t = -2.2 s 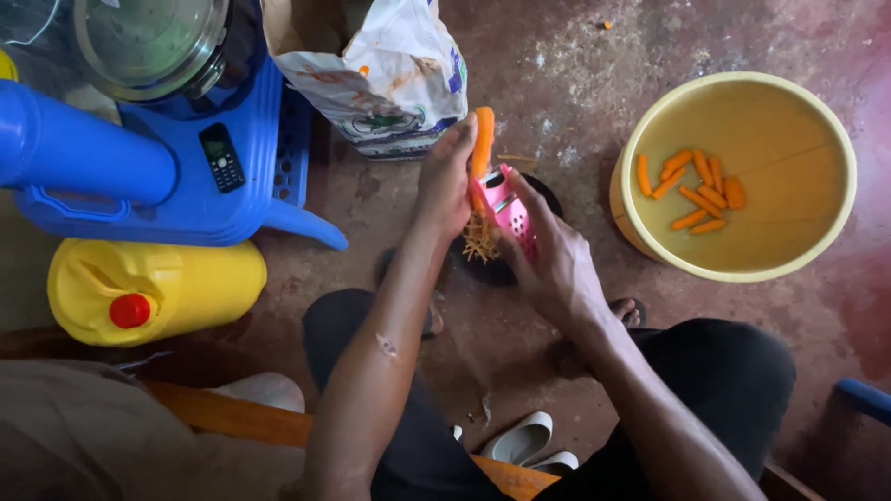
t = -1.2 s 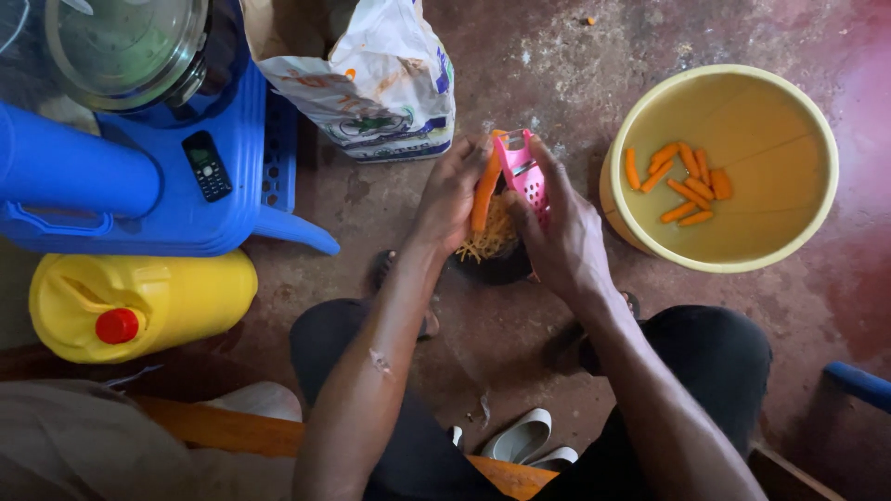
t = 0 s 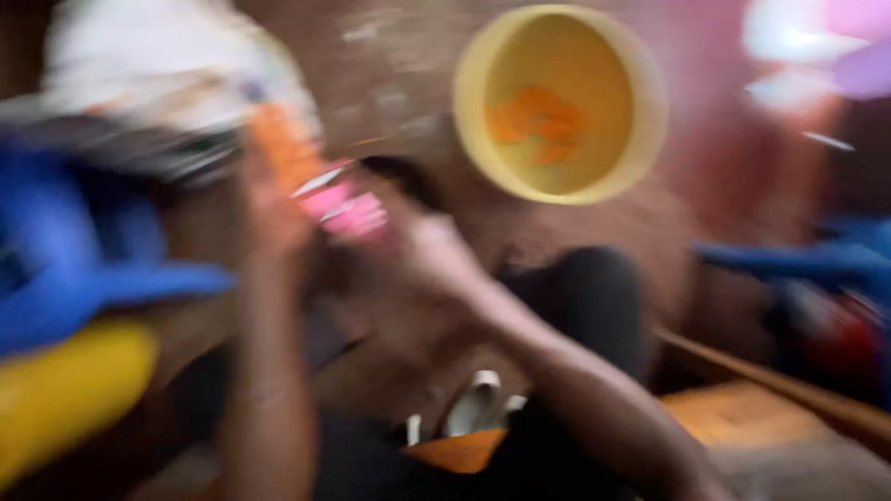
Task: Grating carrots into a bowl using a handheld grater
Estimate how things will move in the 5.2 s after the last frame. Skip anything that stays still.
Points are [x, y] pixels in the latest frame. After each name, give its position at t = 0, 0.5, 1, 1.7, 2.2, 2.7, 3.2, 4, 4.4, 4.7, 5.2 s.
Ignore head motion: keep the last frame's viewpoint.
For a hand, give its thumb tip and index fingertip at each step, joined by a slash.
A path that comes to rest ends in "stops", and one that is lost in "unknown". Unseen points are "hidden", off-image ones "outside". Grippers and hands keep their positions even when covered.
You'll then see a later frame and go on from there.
peeled carrot: [284, 153] [339, 186] [279, 148] [269, 147] [324, 157] [346, 180] [342, 185] [289, 138] [336, 166] [344, 184] [297, 143]
pink handheld grater: [345, 207] [357, 172] [328, 233] [341, 236] [348, 205] [355, 181] [363, 166] [356, 230] [367, 181] [370, 170] [339, 219]
left hand: [257, 134]/[283, 130] [333, 140]/[345, 137] [254, 123]/[266, 121] [226, 118]/[256, 111] [296, 125]/[311, 117] [329, 136]/[337, 131] [337, 144]/[342, 135] [242, 109]/[264, 98] [318, 127]/[333, 119] [336, 143]/[350, 146] [261, 119]/[288, 111]
right hand: [351, 241]/[359, 173] [344, 198]/[351, 129] [325, 255]/[322, 200] [345, 260]/[338, 209] [343, 231]/[339, 169] [344, 203]/[349, 136] [352, 188]/[358, 121] [354, 255]/[344, 191] [362, 206]/[362, 137] [358, 191]/[364, 125] [335, 240]/[331, 176]

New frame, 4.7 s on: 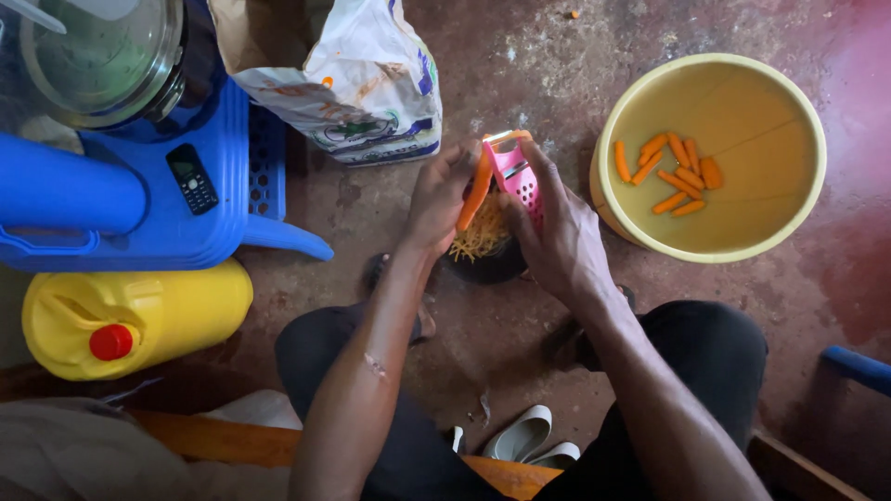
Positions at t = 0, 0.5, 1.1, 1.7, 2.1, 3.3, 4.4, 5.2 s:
peeled carrot: [477, 186] [447, 142] [440, 146] [477, 183] [480, 186] [475, 180] [451, 148] hidden
pink handheld grater: [517, 178] [474, 217] [490, 214] [524, 176] [519, 179] [504, 186] [482, 212] [528, 196]
left hand: [481, 149]/[492, 153] [425, 116]/[447, 113] [416, 111]/[444, 103] [491, 145]/[497, 140] [489, 146]/[496, 140] [470, 146]/[480, 147] [432, 114]/[458, 109] [578, 180]/[557, 173]
right hand: [502, 195]/[522, 137] [468, 234]/[477, 177] [482, 239]/[489, 174] [509, 194]/[530, 130] [508, 199]/[523, 142] [486, 206]/[503, 147] [474, 232]/[482, 169] [516, 212]/[533, 155]

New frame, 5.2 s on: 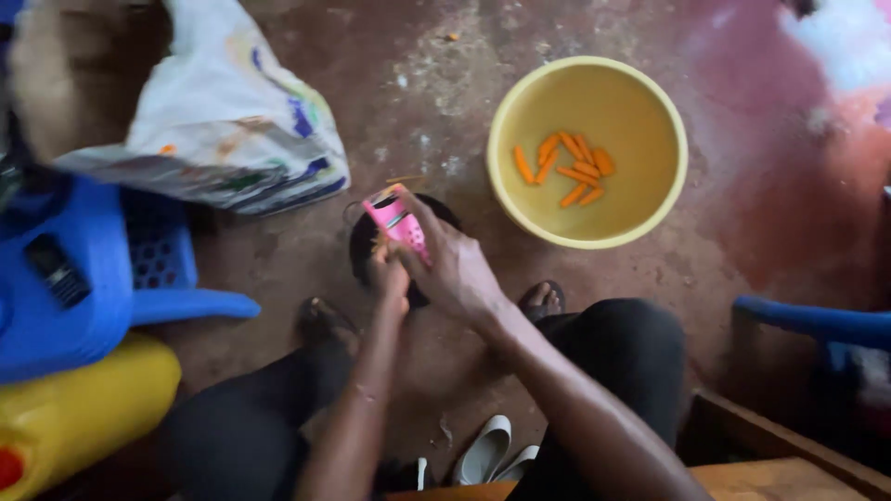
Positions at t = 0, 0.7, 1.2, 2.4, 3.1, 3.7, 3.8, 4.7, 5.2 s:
peeled carrot: hidden hidden hidden [470, 303] [404, 281] [407, 250] [404, 256] [379, 236] [384, 242]
pink handheld grater: [400, 227] [479, 187] [426, 233] [431, 233] [428, 325] [413, 305] [422, 293] [396, 315] [389, 269]
left hand: [467, 195]/[451, 190] [408, 294]/[416, 301] [487, 334]/[459, 300] [474, 303]/[471, 296] [402, 276]/[410, 284] [391, 220]/[407, 220] [391, 225]/[408, 230] [352, 210]/[371, 205] [364, 203]/[384, 202]
right hand: [391, 246]/[395, 186] [474, 199]/[478, 158] [432, 258]/[426, 213] [430, 252]/[430, 215] [431, 341]/[421, 293] [392, 318]/[409, 255] [403, 309]/[420, 247] [382, 332]/[391, 278] [370, 288]/[378, 226]

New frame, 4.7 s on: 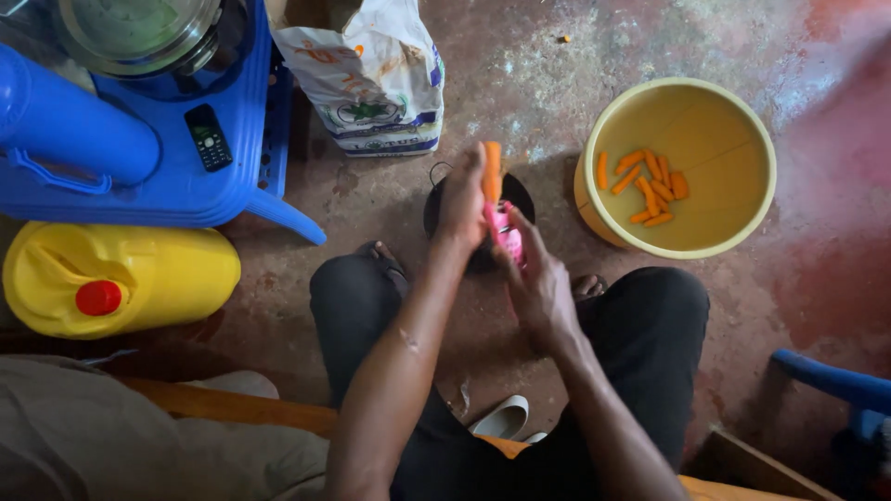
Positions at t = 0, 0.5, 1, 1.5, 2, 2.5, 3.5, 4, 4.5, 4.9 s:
peeled carrot: [493, 177] [493, 184] [457, 158] [486, 174] [473, 163] [469, 162] [459, 158] [486, 182] [498, 176] [475, 160]
pink handheld grater: [507, 238] [528, 188] [494, 244] [513, 178] [512, 207] [490, 215] [491, 241] [509, 166] [518, 198] [507, 203]
left hand: [480, 146]/[493, 148] [490, 144]/[503, 150] [437, 127]/[462, 124] [486, 133]/[497, 140] [455, 127]/[478, 124] [457, 134]/[472, 134] [442, 126]/[464, 126] [489, 145]/[499, 149] [491, 142]/[505, 148] [458, 128]/[480, 121]
right hand: [493, 248]/[509, 206] [509, 198]/[528, 150] [482, 255]/[495, 209] [495, 190]/[515, 142] [497, 221]/[514, 169] [486, 227]/[490, 184] [479, 252]/[489, 202] [495, 180]/[512, 134] [502, 210]/[520, 164] [492, 217]/[511, 164]

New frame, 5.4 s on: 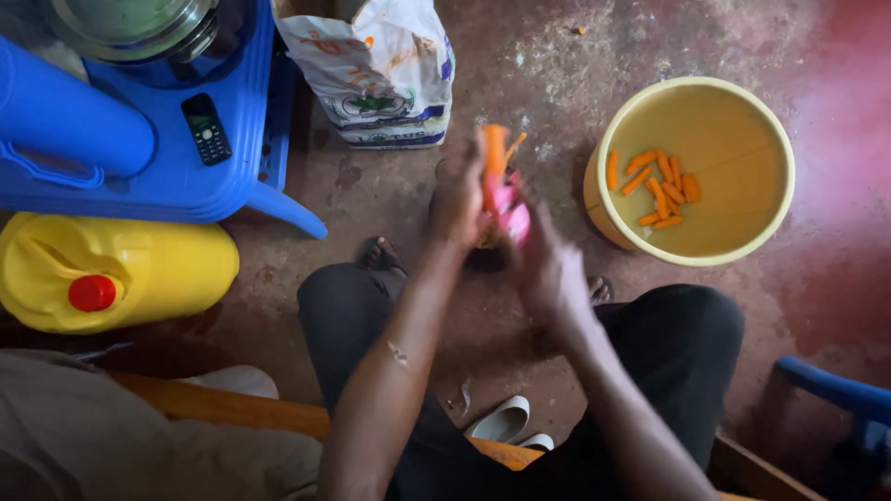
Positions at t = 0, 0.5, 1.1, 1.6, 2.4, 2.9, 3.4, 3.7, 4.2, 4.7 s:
peeled carrot: [493, 166] [495, 170] [513, 195] [473, 155] [484, 160] [467, 152] [499, 176] [485, 160] [496, 173] [471, 156]
pink handheld grater: [511, 216] [530, 179] [538, 190] [503, 257] [510, 238] [507, 242] [533, 166] [503, 224] [528, 178] [499, 249]
left hand: [477, 134]/[496, 134] [489, 131]/[504, 127] [514, 156]/[520, 161] [450, 121]/[476, 114] [464, 129]/[476, 132] [446, 120]/[468, 116] [505, 132]/[513, 141] [474, 129]/[490, 126] [493, 136]/[506, 139] [451, 127]/[476, 118]
right hand: [493, 232]/[511, 179] [509, 197]/[532, 136] [523, 201]/[548, 157] [489, 270]/[503, 215] [495, 251]/[513, 194] [492, 258]/[508, 202] [518, 188]/[543, 133] [492, 245]/[509, 191] [510, 200]/[535, 142] [485, 263]/[502, 211]

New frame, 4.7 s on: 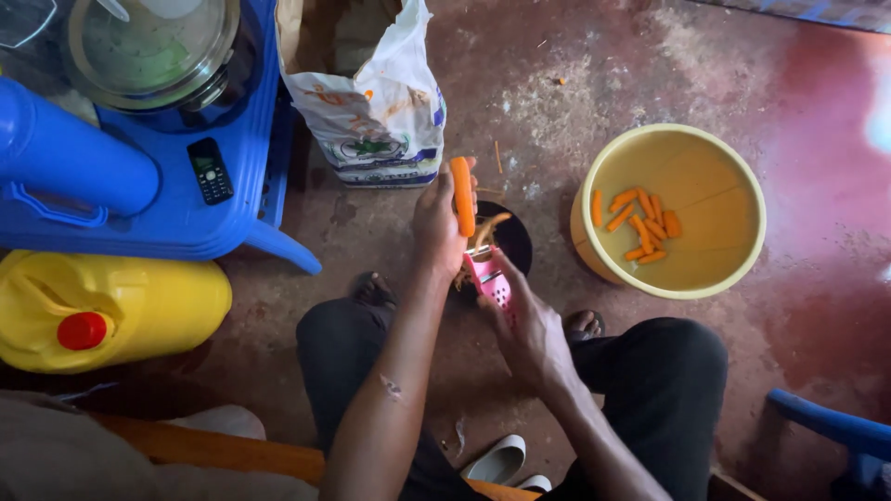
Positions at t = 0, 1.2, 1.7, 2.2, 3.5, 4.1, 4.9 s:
peeled carrot: [464, 195] [485, 209] [461, 194] [479, 195] [480, 199] [458, 201] [440, 205]
pink handheld grater: [491, 283] [516, 211] [495, 271] [496, 235] [500, 231] [508, 255] [500, 259]
left hand: [445, 168]/[468, 160] [478, 171]/[489, 179] [441, 167]/[470, 160] [470, 166]/[485, 160] [469, 169]/[488, 160] [436, 167]/[464, 159] [416, 170]/[438, 167]
right hand: [479, 296]/[494, 246] [499, 230]/[519, 179] [480, 288]/[498, 235] [486, 254]/[502, 203] [488, 251]/[508, 195] [494, 275]/[511, 222] [485, 277]/[504, 223]

